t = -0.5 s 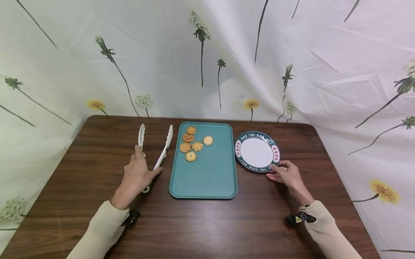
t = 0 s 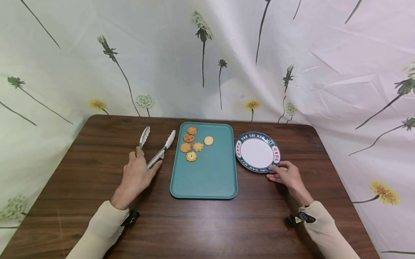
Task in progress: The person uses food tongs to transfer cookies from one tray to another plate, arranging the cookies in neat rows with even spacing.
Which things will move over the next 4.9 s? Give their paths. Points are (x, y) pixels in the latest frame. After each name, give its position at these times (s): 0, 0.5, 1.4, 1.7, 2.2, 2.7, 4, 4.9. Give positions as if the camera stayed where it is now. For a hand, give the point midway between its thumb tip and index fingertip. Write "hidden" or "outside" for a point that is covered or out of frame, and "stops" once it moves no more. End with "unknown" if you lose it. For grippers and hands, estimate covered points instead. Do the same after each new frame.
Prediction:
white and metal food tongs: (150, 156) (147, 156) (155, 156) (158, 165) (161, 169) (162, 169) (167, 171) (189, 162)
round dotted yellow cookie: (191, 156) (191, 156) (191, 156) (191, 156) (191, 156) (190, 155) (194, 158) (216, 150)
left hand: (140, 153) (136, 153) (145, 156) (150, 165) (153, 170) (155, 169) (160, 172) (183, 160)

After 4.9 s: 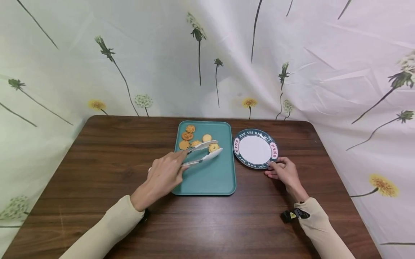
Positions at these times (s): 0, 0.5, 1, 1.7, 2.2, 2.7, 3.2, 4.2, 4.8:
white and metal food tongs: (187, 159) (211, 148) (231, 147) (246, 147) (241, 145) (232, 144) (238, 146) (215, 139) (195, 140)
round dotted yellow cookie: (213, 147) (235, 141) (254, 140) (266, 142) stops
left hand: (181, 158) (204, 148) (224, 148) (238, 146) (234, 142) (225, 143) (229, 145) (207, 138) (187, 140)

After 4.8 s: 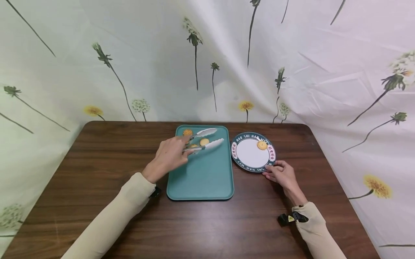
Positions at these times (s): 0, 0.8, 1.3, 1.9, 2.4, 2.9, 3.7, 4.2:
white and metal food tongs: (193, 144) (182, 148) (182, 148) (199, 148) (220, 150) (233, 155) (243, 154) (242, 154)
plain round pale cookie: (204, 142) (204, 142) (205, 142) (225, 141) (244, 146) (257, 154) (265, 154) (265, 156)
left hand: (184, 144) (174, 149) (174, 149) (193, 147) (212, 150) (227, 155) (233, 156) (233, 156)

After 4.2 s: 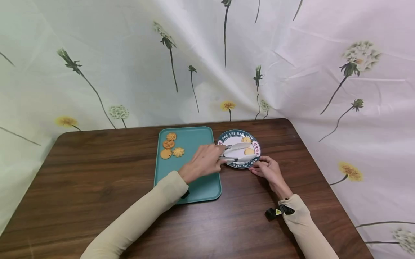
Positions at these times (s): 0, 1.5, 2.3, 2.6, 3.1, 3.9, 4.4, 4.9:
white and metal food tongs: (226, 153) (164, 158) (152, 160) (152, 161) (152, 162) (170, 155) (175, 154) (175, 156)
flower-shaped cookie: (178, 152) (178, 152) (178, 152) (179, 152) (179, 151) (196, 146) (201, 146) (201, 148)
left hand: (217, 156) (158, 158) (142, 161) (142, 162) (142, 163) (161, 156) (169, 154) (168, 158)

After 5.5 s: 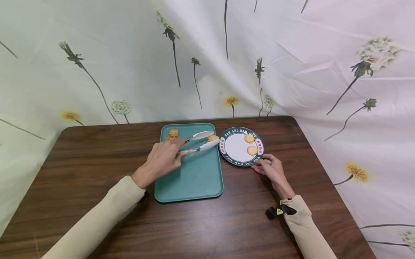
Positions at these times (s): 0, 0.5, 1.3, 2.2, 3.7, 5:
white and metal food tongs: (186, 147) (203, 142) (207, 140) (210, 141) (168, 142) (140, 159)
flower-shaped cookie: (213, 138) (228, 137) (230, 137) (233, 136) stops
left hand: (179, 146) (195, 143) (198, 140) (202, 141) (161, 144) (131, 169)

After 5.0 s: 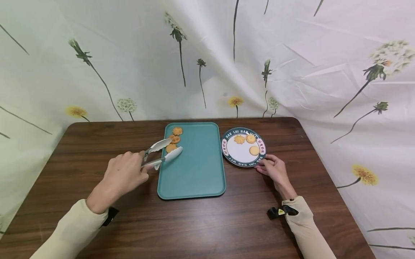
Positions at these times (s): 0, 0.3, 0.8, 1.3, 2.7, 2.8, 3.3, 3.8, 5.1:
white and metal food tongs: (147, 158) (153, 160) (153, 162) (157, 162) (159, 163) (161, 161) (180, 157) (203, 154) (222, 154)
round golden-brown cookie: (171, 148) (175, 149) (179, 151) (183, 150) (186, 151) (188, 150) (209, 147) (230, 148) (244, 150)
left hand: (138, 167) (144, 167) (143, 170) (148, 164) (151, 163) (153, 162) (173, 159) (196, 155) (213, 155)

